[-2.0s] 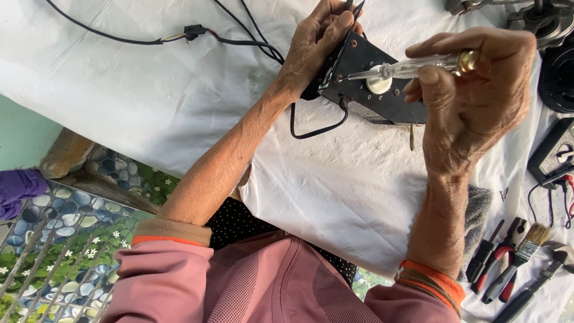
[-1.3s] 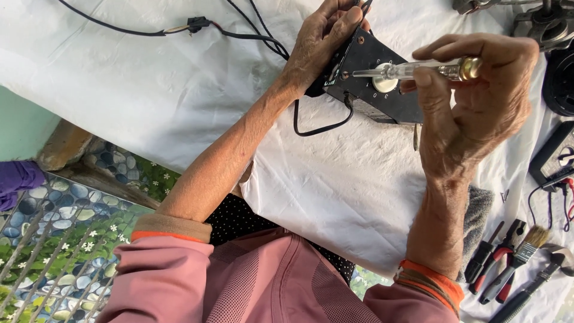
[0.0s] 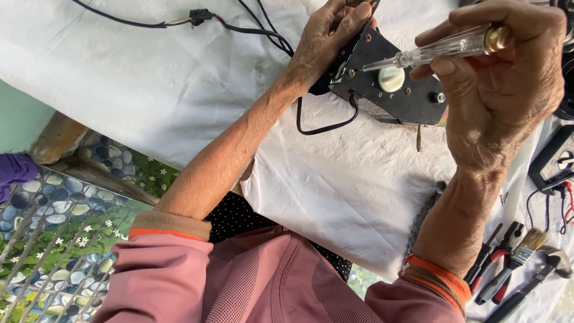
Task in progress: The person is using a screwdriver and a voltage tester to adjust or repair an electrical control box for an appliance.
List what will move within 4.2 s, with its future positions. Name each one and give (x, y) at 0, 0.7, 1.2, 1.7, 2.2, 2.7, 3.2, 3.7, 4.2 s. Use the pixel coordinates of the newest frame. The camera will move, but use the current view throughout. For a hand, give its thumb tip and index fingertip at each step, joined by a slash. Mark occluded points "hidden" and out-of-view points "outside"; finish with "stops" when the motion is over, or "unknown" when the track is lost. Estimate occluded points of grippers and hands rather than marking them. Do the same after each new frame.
clear voltage tester screwdriver: (435, 52) (433, 55) (434, 55) (430, 50) (421, 48) (435, 59) (430, 54) (436, 52) (437, 53)
left hand: (363, 23)/(374, 10) (361, 24)/(375, 7) (361, 25)/(374, 11) (361, 25)/(373, 20) (363, 24)/(373, 27) (361, 25)/(371, 28) (362, 25)/(371, 32) (362, 25)/(372, 34) (364, 23)/(373, 36)
right hand: (428, 54)/(478, 18) (421, 62)/(475, 22) (424, 61)/(477, 20) (433, 56)/(478, 10) (435, 51)/(474, 20) (477, 53)/(472, 20) (461, 46)/(461, 22) (471, 40)/(487, 17) (470, 42)/(490, 18)

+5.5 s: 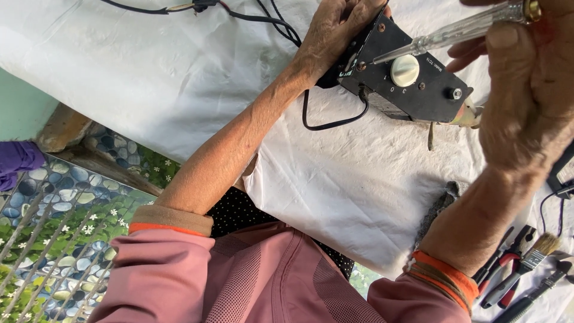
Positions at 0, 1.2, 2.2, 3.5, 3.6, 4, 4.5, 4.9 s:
clear voltage tester screwdriver: (453, 33) (448, 32) (436, 35) (443, 33) (446, 30) (447, 29) (445, 32) (449, 35)
right hand: (500, 30)/outside (468, 21)/(498, 8) (456, 20)/(501, 20) (467, 28)/outside (476, 16)/outside (484, 12)/outside (463, 27)/outside (469, 29)/outside

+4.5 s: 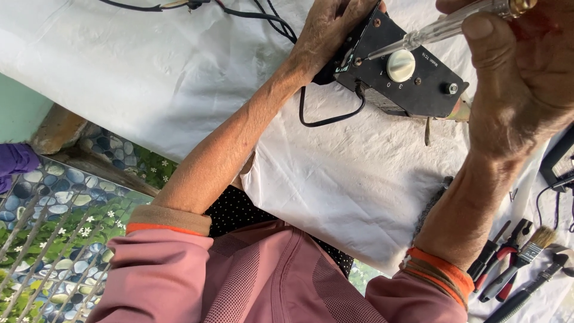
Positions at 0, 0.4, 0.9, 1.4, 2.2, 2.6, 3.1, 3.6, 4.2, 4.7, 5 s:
clear voltage tester screwdriver: (444, 28) (447, 30) (448, 31) (448, 27) (452, 20) (447, 20) (441, 26) (434, 32) (442, 27) (435, 30) (432, 23)
left hand: (370, 9)/(382, 20) (372, 7)/(384, 20) (371, 9)/(383, 22) (372, 7)/(383, 25) (376, 3)/outside (375, 6)/outside (373, 6)/outside (372, 6)/outside (373, 3)/outside (373, 7)/outside (371, 8)/(381, 7)
right hand: (462, 23)/outside (468, 24)/outside (460, 18)/outside (483, 12)/outside (470, 16)/outside (464, 15)/outside (448, 13)/outside (416, 29)/(514, 3) (420, 29)/outside (434, 31)/(495, 1) (417, 26)/outside

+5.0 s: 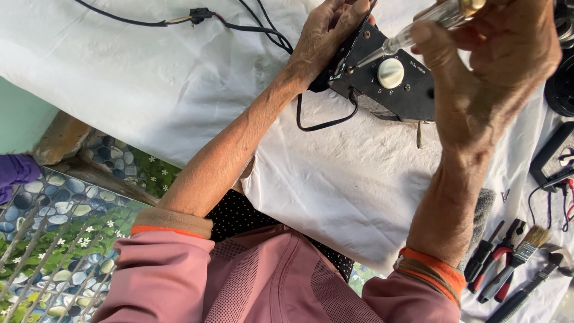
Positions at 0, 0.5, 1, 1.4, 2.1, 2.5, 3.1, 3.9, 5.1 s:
clear voltage tester screwdriver: (415, 32) (420, 36) (417, 32) (418, 35) (411, 43) (401, 49) (405, 55) (412, 48) (409, 49)
left hand: (361, 20)/(371, 19) (361, 21)/(371, 24) (361, 20)/(370, 30) (359, 20)/(369, 28) (355, 21)/(364, 34) stops
right hand: (402, 35)/outside (422, 27)/outside (430, 21)/outside (427, 36)/outside (430, 29)/outside (418, 34)/(456, 20) (408, 43)/(471, 18) (421, 37)/(457, 8) (416, 47)/(453, 20)

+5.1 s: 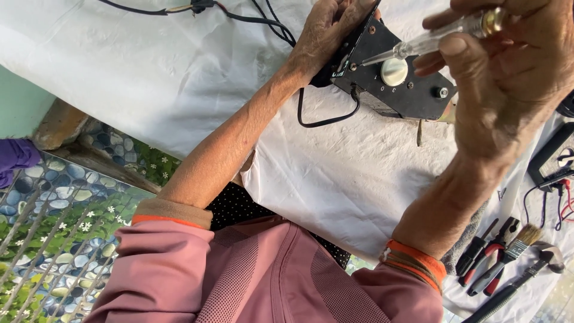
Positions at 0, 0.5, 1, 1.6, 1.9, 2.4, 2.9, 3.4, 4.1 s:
clear voltage tester screwdriver: (430, 41) (430, 38) (431, 40) (430, 44) (439, 28) (432, 28) (430, 37) (426, 33) (432, 33)
right hand: (438, 40)/(481, 11) (441, 28)/(497, 2) (452, 26)/(504, 10) (440, 26)/(488, 8) (468, 17)/outside (464, 25)/(493, 8) (444, 28)/(499, 8) (434, 27)/outside (450, 22)/(469, 1)

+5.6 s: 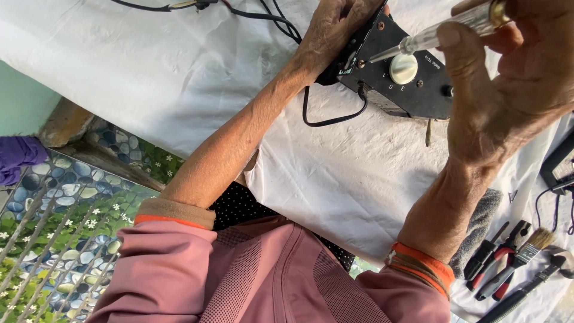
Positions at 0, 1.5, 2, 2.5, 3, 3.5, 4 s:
clear voltage tester screwdriver: (434, 37) (439, 38) (445, 45) (435, 53) (454, 34) (445, 34) (446, 34)
right hand: (440, 28)/(497, 0) (446, 30)/(508, 11) (446, 45)/(485, 19) (431, 47)/(503, 31) (462, 30)/outside (449, 25)/outside (446, 27)/outside

